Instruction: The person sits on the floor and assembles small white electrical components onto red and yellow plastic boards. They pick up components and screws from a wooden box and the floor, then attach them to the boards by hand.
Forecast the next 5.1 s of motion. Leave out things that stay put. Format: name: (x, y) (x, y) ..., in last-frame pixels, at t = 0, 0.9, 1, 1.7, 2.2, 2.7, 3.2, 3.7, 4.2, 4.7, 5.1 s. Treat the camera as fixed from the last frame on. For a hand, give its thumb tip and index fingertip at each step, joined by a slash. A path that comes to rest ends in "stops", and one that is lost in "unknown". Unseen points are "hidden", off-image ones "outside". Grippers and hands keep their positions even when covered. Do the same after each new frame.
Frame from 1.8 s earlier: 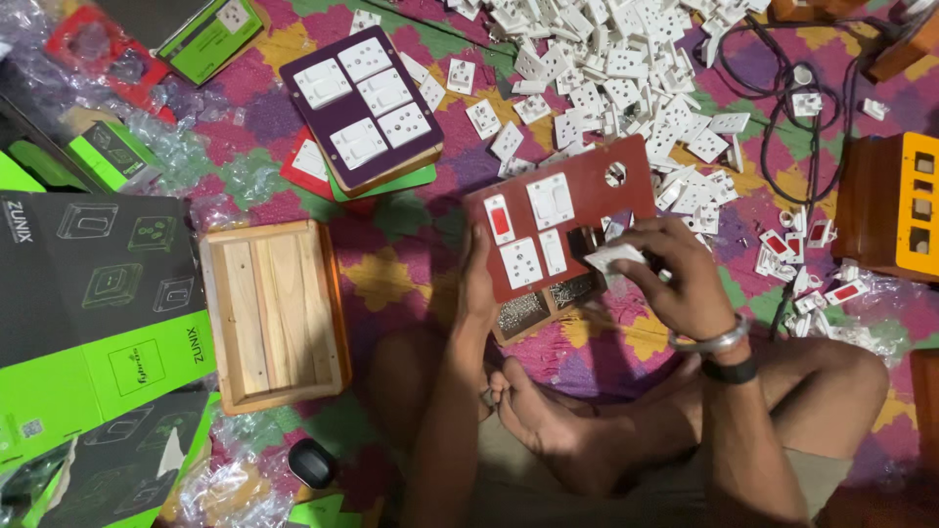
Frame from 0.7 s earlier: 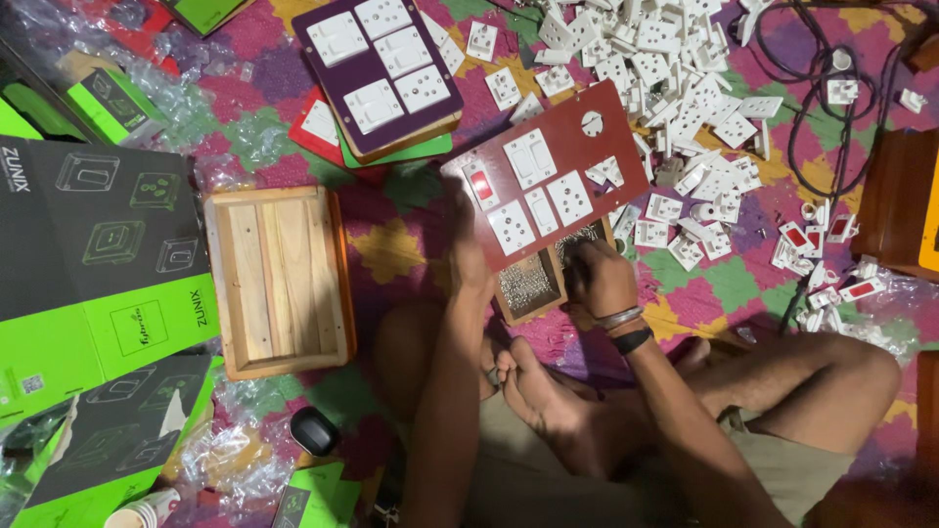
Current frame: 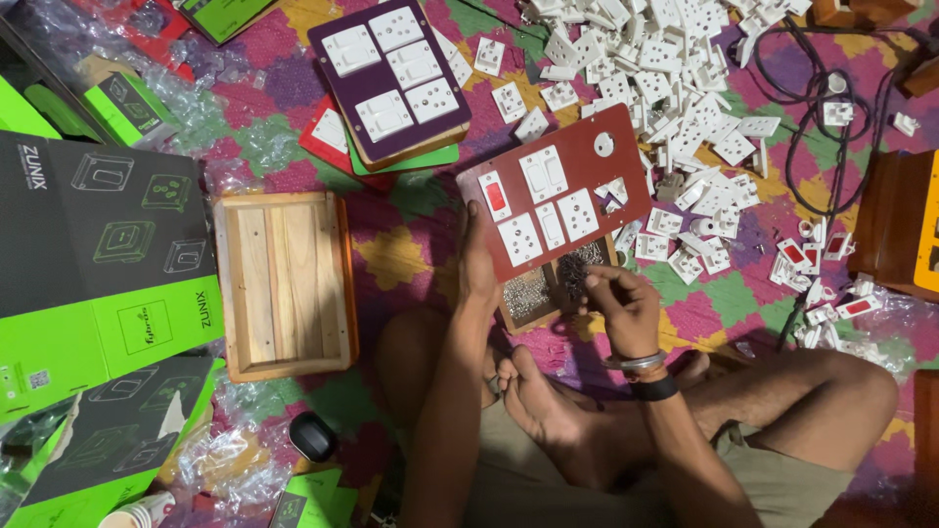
dark red switchboard panel: (555, 191) (560, 196) (560, 196) (564, 199) (551, 185) (550, 188) (551, 196) (553, 199) (567, 200) (577, 205) (580, 210)
white five-pin socket: (578, 214) (582, 218) (582, 218) (587, 221) (576, 204) (575, 206) (576, 214) (577, 217) (591, 222) (597, 230) (595, 235)
left hand: (467, 207)/(477, 182) (476, 208)/(491, 185) (476, 208)/(493, 185) (484, 209)/(504, 191) (464, 210)/(473, 190) (464, 205)/(472, 184) (479, 207)/(488, 185) (482, 203)/(498, 184) (484, 207)/(504, 186) (494, 209)/(517, 193) (500, 208)/(521, 194)
right hand: (591, 279)/(587, 271) (600, 244)/(599, 236) (601, 245)/(598, 236) (595, 241)/(596, 239) (599, 232)/(589, 249) (583, 263)/(584, 255) (596, 266)/(592, 259) (613, 274)/(608, 290) (617, 254)/(611, 238) (611, 218)/(607, 216) (600, 215)/(608, 212)

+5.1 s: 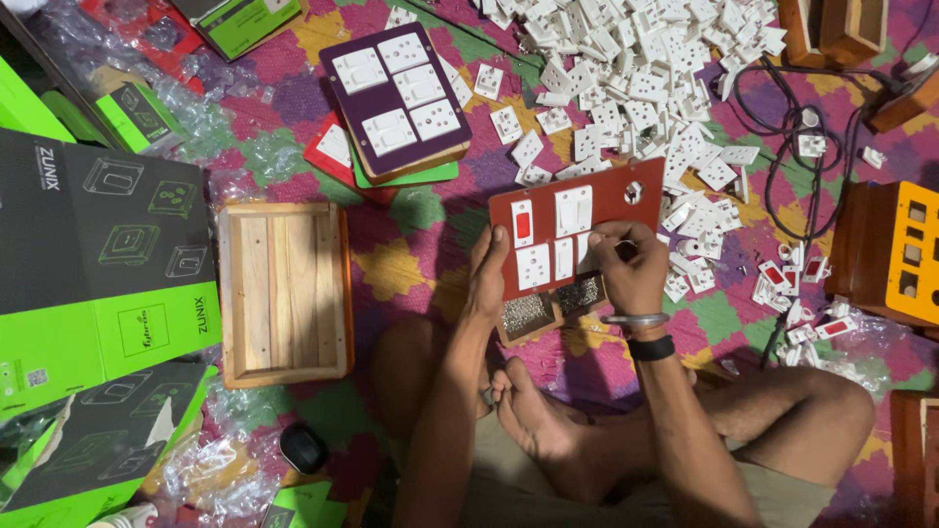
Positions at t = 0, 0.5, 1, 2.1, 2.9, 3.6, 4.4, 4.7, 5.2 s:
dark red switchboard panel: (575, 229) (588, 250) (641, 359) (555, 367) (438, 272) (470, 270) (480, 271) (481, 277) (483, 278)
white five-pin socket: (588, 252) (598, 272) (660, 368) (538, 357) (409, 268) (448, 263) (462, 263) stops
left hand: (500, 226)/(519, 213) (472, 267)/(470, 252) (618, 485)/(625, 408) (510, 444)/(501, 371) (387, 351)/(396, 303) (412, 338)/(423, 312) (425, 334)/(437, 318) (429, 334)/(442, 318) (429, 332)/(445, 319)
right hand: (593, 234)/(601, 232) (673, 269)/(675, 245) (717, 320)/(706, 283) (503, 278)/(557, 254) (511, 308)/(512, 300) (497, 303)/(509, 306) (496, 273)/(491, 277) (491, 276)/(489, 281) (491, 278)/(489, 282)

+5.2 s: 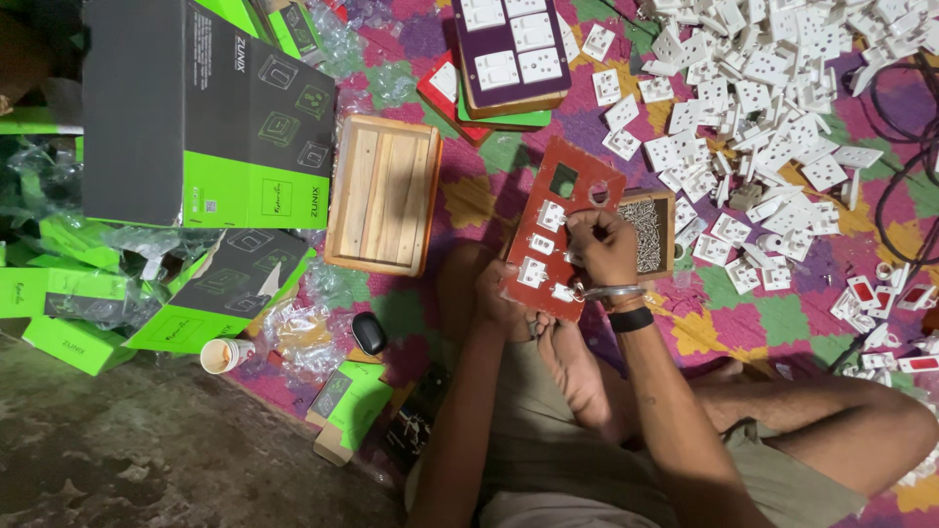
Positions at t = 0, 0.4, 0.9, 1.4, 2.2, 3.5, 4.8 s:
dark red switchboard panel: (563, 230) (565, 229) (564, 230) (563, 230) (529, 214) (568, 228) (571, 231)
white five-pin socket: (550, 216) (553, 215) (551, 215) (552, 217) (508, 204) (557, 217) hidden
left hand: (505, 268)/(521, 260) (524, 274)/(516, 267) (505, 268)/(521, 261) (506, 267)/(520, 260) (491, 257)/(497, 241) (511, 264)/(533, 230) (515, 265)/(547, 229)
right hand: (572, 221)/(570, 224) (575, 227)/(575, 228) (578, 245)/(578, 226) (580, 246)/(576, 228) (584, 256)/(587, 257) (553, 206)/(553, 208) (559, 196)/(575, 191)

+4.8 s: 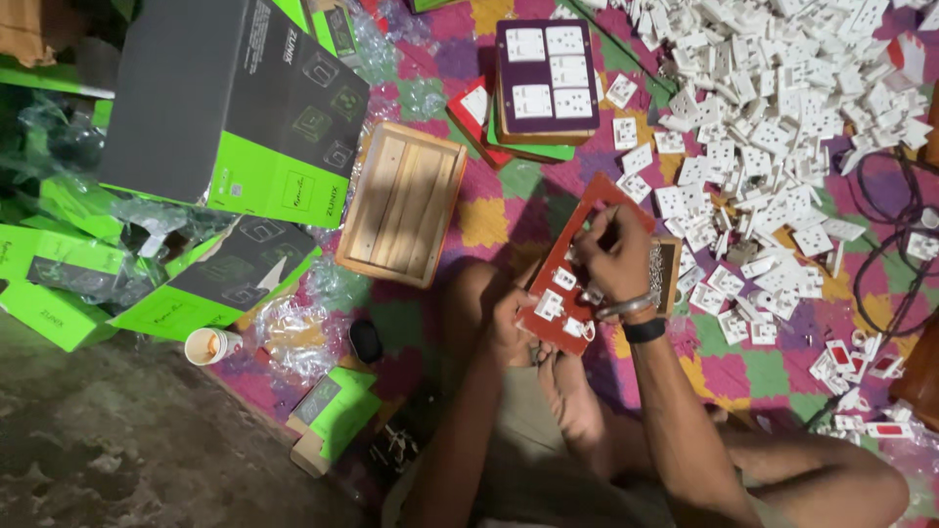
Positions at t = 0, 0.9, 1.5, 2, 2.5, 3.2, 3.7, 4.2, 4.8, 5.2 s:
dark red switchboard panel: (584, 265) (657, 289) (665, 282) (650, 260) (676, 240) (682, 254) (653, 223) (632, 181) (646, 200) (678, 236)
white five-pin socket: hidden hidden (647, 303) (659, 279) (682, 265) (689, 280) (664, 248) (641, 198) (662, 221) (689, 260)
white square socket: hidden hidden (806, 314) (756, 319) (800, 306) (744, 283) (794, 309) hidden hidden hidden
narrow white switch: hidden hidden hidden hidden hidden hidden hidden hidden (762, 259) (744, 275)
left hand: (527, 292)/(559, 261) (609, 359)/(640, 301) (579, 271)/(603, 264) (586, 231)/(596, 218) (603, 216)/(613, 213) (611, 222)/(621, 223) (574, 211)/(595, 210) (554, 193)/(570, 173) (576, 194)/(573, 183) (608, 213)/(621, 211)
right hand: (579, 230)/(595, 227) (654, 292)/(695, 234) (649, 357)/(673, 289) (756, 304)/(765, 300) (788, 325)/(801, 322) (740, 304)/(745, 300) (788, 332)/(796, 329) (729, 259)/(740, 252) (744, 273)/(769, 276) (750, 295)/(762, 288)

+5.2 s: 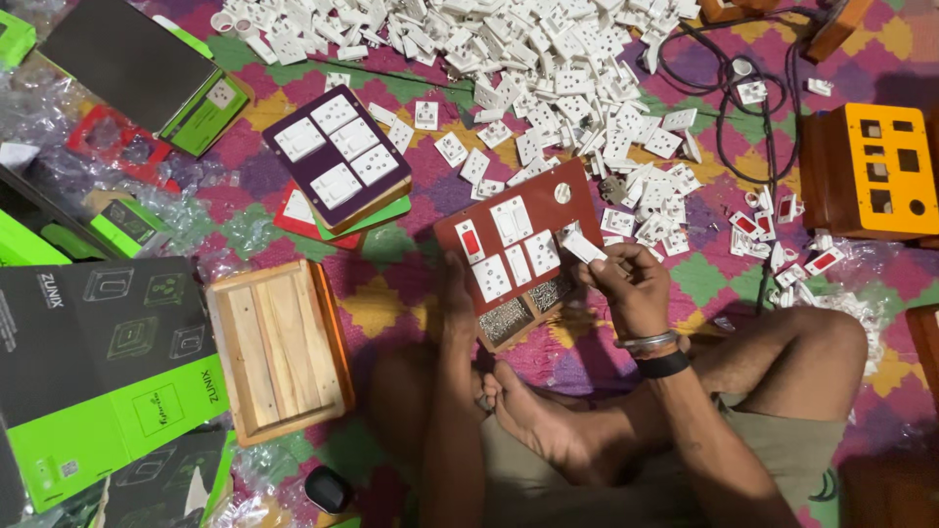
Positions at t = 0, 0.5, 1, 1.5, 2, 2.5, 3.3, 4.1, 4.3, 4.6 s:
dark red switchboard panel: (519, 236) (523, 237) (505, 232) (469, 221) (436, 221) (389, 226) (412, 221) (541, 239) (537, 246) (536, 247)
white five-pin socket: (541, 252) (546, 255) (525, 250) (494, 232) (457, 233) (405, 242) (433, 232) (559, 261) stops
narrow white switch: (584, 249) (569, 240) (552, 233) (515, 212) (476, 208) (417, 212) (449, 206) (586, 251) (587, 257) (586, 259)
left hand: (444, 256)/(461, 240) (447, 259)/(463, 246) (421, 261)/(433, 239) (398, 262)/(402, 236) (363, 277)/(382, 247) (326, 298)/(338, 257) (348, 281)/(361, 243) (459, 262)/(464, 259) (455, 265)/(467, 249) (455, 265)/(471, 246)
right hand: (599, 265)/(606, 252) (582, 256)/(583, 252) (577, 246)/(575, 232) (604, 158)/(607, 139) (573, 174)/(581, 155) (594, 179)/(589, 171) (626, 226)/(623, 202) (624, 257)/(630, 257) (610, 256)/(615, 259) (608, 255)/(614, 258)

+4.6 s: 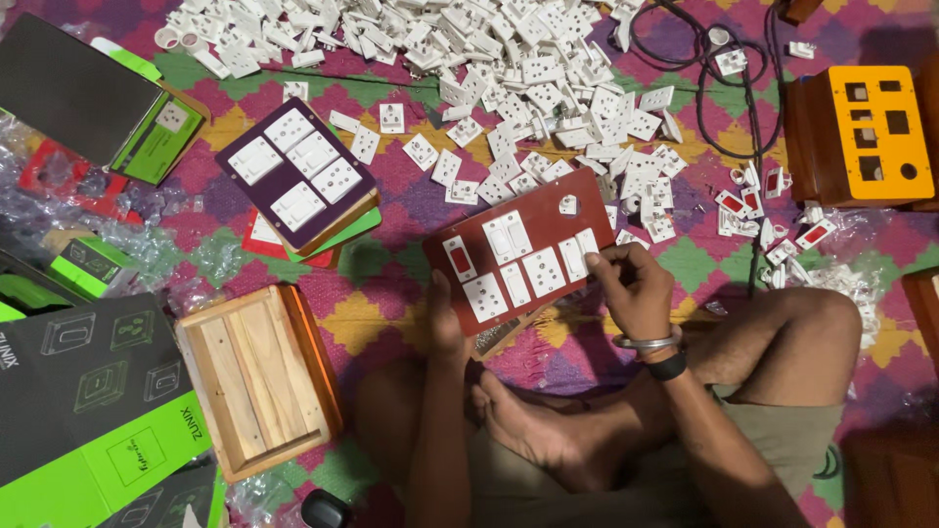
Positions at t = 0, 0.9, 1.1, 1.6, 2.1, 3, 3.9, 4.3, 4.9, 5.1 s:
dark red switchboard panel: (519, 251) (472, 233) (472, 222) (484, 224) (489, 229) (474, 218) (474, 223) (484, 225) stops
white five-pin socket: (543, 271) (497, 244) (499, 232) (508, 238) (517, 244) (499, 229) (501, 237) (509, 240) stops
narrow white switch: (572, 260) (519, 225) (524, 212) (532, 220) (543, 226) (522, 207) (523, 216) (532, 219) stops
narrow white switch: (588, 246) (536, 216) (541, 202) (547, 209) (557, 213) (536, 196) (536, 206) (546, 209) stops
left hand: (435, 276)/(452, 254) (393, 274)/(406, 242) (395, 261)/(419, 233) (404, 269)/(413, 243) (412, 269)/(434, 241) (398, 264)/(420, 237) (400, 273)/(424, 245) (404, 272)/(432, 243) (406, 269)/(437, 239) (404, 275)/(427, 246)
right hand: (592, 256)/(600, 259) (534, 295)/(527, 280) (535, 280)/(537, 273) (574, 278)/(566, 270) (576, 237)/(578, 232) (556, 243)/(562, 236) (550, 276)/(541, 266) (554, 245)/(547, 239) (554, 237)/(548, 233) (545, 238)/(563, 237)

